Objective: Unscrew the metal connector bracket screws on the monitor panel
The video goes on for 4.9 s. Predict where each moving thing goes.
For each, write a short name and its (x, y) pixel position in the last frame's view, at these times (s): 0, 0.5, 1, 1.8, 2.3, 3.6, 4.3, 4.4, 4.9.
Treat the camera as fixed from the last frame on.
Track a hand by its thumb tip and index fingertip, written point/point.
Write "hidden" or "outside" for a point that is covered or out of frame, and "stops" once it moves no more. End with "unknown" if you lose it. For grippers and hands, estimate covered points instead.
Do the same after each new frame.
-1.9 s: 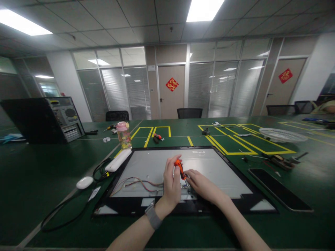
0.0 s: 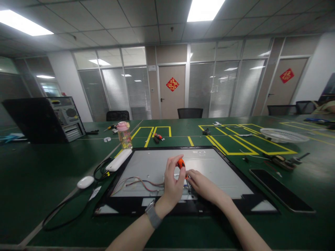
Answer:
left hand: (181, 167)/(182, 157) (183, 168)/(182, 159) (183, 167)/(182, 160) (177, 164)/(180, 158) (175, 161)/(179, 155) (176, 164)/(178, 157) (180, 166)/(183, 160) (177, 165)/(181, 158) (181, 163)/(184, 154)

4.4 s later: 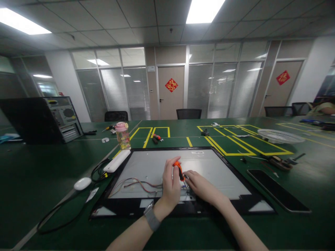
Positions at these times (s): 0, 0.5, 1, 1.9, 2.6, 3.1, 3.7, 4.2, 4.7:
orange and black screwdriver: (180, 173) (182, 171) (179, 167) (164, 168) (167, 172) (165, 171) stops
left hand: (175, 166)/(180, 159) (180, 164)/(182, 155) (180, 162)/(176, 150) (168, 161)/(163, 153) (170, 163)/(169, 161) (166, 159)/(169, 157) (162, 156)/(166, 155) (160, 157)/(165, 155) (161, 156)/(163, 157)

